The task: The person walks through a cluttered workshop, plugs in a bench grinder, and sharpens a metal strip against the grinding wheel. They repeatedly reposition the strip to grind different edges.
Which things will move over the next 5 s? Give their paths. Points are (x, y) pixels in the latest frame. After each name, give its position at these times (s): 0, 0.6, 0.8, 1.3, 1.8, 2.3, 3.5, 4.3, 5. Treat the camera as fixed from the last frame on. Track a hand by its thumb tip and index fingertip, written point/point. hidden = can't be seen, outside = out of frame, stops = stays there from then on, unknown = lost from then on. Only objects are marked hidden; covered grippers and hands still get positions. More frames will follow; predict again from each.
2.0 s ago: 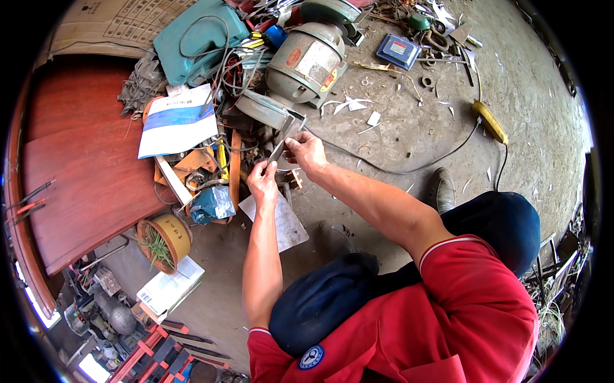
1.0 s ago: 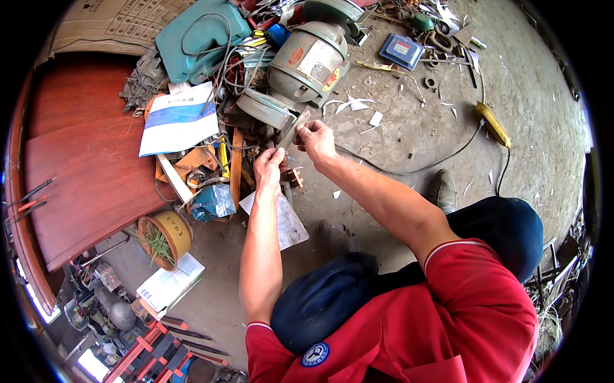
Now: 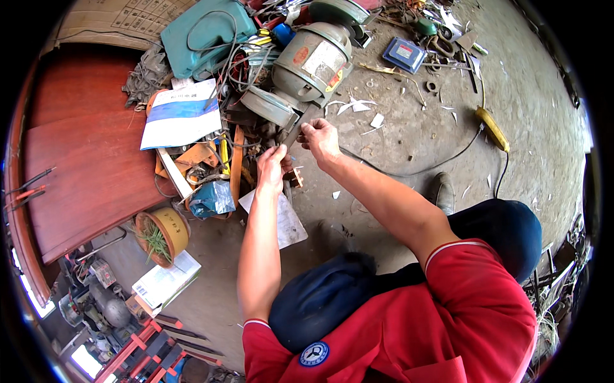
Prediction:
flat metal strip: (299, 126) (294, 132) (292, 136) (294, 137) (300, 122) (297, 127) (288, 161) (280, 173) (307, 131)
left hand: (284, 146)/(285, 151) (278, 150)/(280, 155) (275, 155)/(277, 159) (283, 158)/(282, 159) (287, 144)/(284, 144) (285, 147)/(282, 147) (272, 188)/(268, 182) (265, 203)/(259, 197) (293, 154)/(291, 152)
right hand: (304, 125)/(306, 130) (298, 130)/(301, 135) (295, 134)/(298, 139) (302, 133)/(300, 136) (305, 121)/(305, 123) (301, 124)/(304, 128) (288, 166)/(288, 156) (298, 147)/(286, 153) (306, 137)/(309, 139)

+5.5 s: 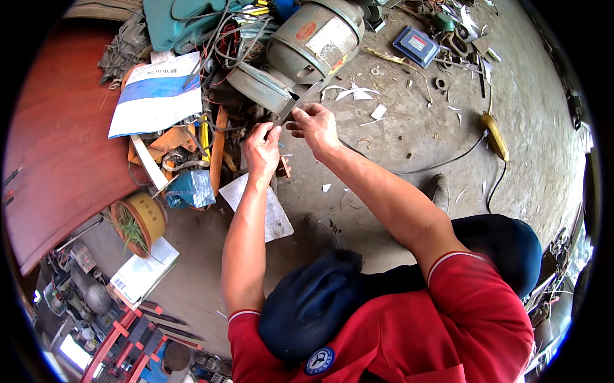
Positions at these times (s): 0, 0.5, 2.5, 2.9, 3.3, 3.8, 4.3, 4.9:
flat metal strip: (297, 103) (296, 104) (296, 107) (294, 108) (287, 116) (279, 127) (295, 110) (294, 106)
left hand: (279, 129)/(274, 126) (276, 130)/(272, 128) (277, 128)/(277, 128) (276, 129)/(276, 130) (269, 139)/(270, 138) (262, 150)/(263, 149) (274, 131)/(276, 137) (270, 123)/(270, 130)
right hand: (295, 109)/(296, 113) (291, 111)/(294, 117) (299, 110)/(298, 115) (297, 112)/(297, 117) (290, 119)/(290, 125) (281, 131)/(281, 136) (297, 113)/(299, 118) (294, 109)/(297, 114)

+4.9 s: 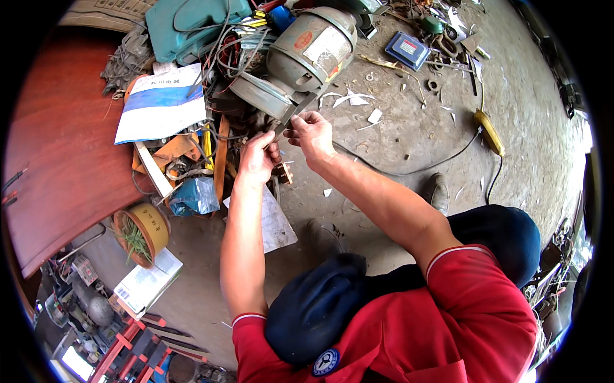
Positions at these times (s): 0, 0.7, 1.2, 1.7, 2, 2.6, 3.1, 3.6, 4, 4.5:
flat metal strip: (294, 113) (281, 130) (289, 133) (297, 114) (296, 114) (283, 129) (280, 144) (286, 156) (288, 156) (301, 119)
left hand: (271, 131)/(271, 138) (261, 149)/(262, 156) (274, 159)/(270, 157) (278, 140)/(273, 136) (276, 139)/(271, 136) (265, 153)/(262, 151) (262, 175)/(259, 169) (268, 181)/(265, 174) (267, 184)/(265, 179) (282, 144)/(278, 142)
right hand: (294, 117)/(296, 121) (280, 134)/(284, 139) (295, 136)/(295, 137) (297, 116)/(298, 119) (295, 115)/(296, 119) (282, 130)/(287, 135) (277, 154)/(279, 148) (298, 140)/(297, 144) (297, 142)/(296, 147) (302, 124)/(301, 125)

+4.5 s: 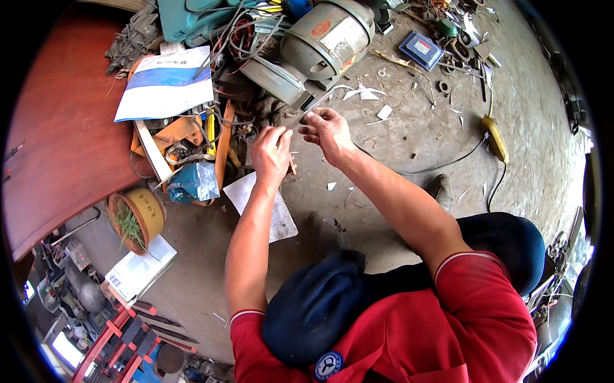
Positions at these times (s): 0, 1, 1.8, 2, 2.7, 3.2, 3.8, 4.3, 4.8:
flat metal strip: (311, 109) (301, 106) (283, 125) (289, 128) (299, 108) (303, 104) (291, 117) (290, 128) (302, 106)
left hand: (290, 133)/(285, 130) (281, 129)/(276, 128) (266, 148)/(260, 147) (266, 153)/(262, 149) (276, 131)/(272, 127) (281, 127)/(277, 123) (272, 140)/(269, 138) (274, 151)/(269, 149) (283, 126)/(283, 128)
right hand: (310, 114)/(310, 116) (299, 109)/(305, 115) (281, 129)/(287, 133) (284, 135)/(286, 133) (298, 111)/(300, 114) (301, 105)/(304, 111) (290, 118)/(295, 124) (292, 128)/(295, 131) (305, 107)/(308, 112)

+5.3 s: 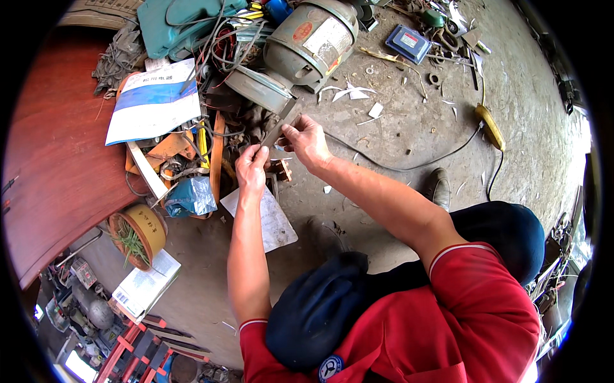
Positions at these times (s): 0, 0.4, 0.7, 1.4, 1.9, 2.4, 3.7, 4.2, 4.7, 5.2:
flat metal strip: (280, 125) (282, 129) (290, 113) (280, 128) (281, 148) (272, 169) (300, 114) (292, 110) stops
left hand: (265, 147)/(268, 149) (262, 154)/(267, 155) (267, 136)/(271, 140) (256, 152)/(259, 157) (254, 164)/(254, 161) (261, 158)/(273, 163) (280, 134)/(279, 139) (273, 129)/(273, 131) stops
right hand: (284, 126)/(286, 129) (283, 132)/(287, 136) (291, 117)/(296, 120) (277, 135)/(281, 135) (300, 141)/(304, 144) (288, 169)/(288, 177) (298, 118)/(293, 123) (285, 116)/(279, 122) stops

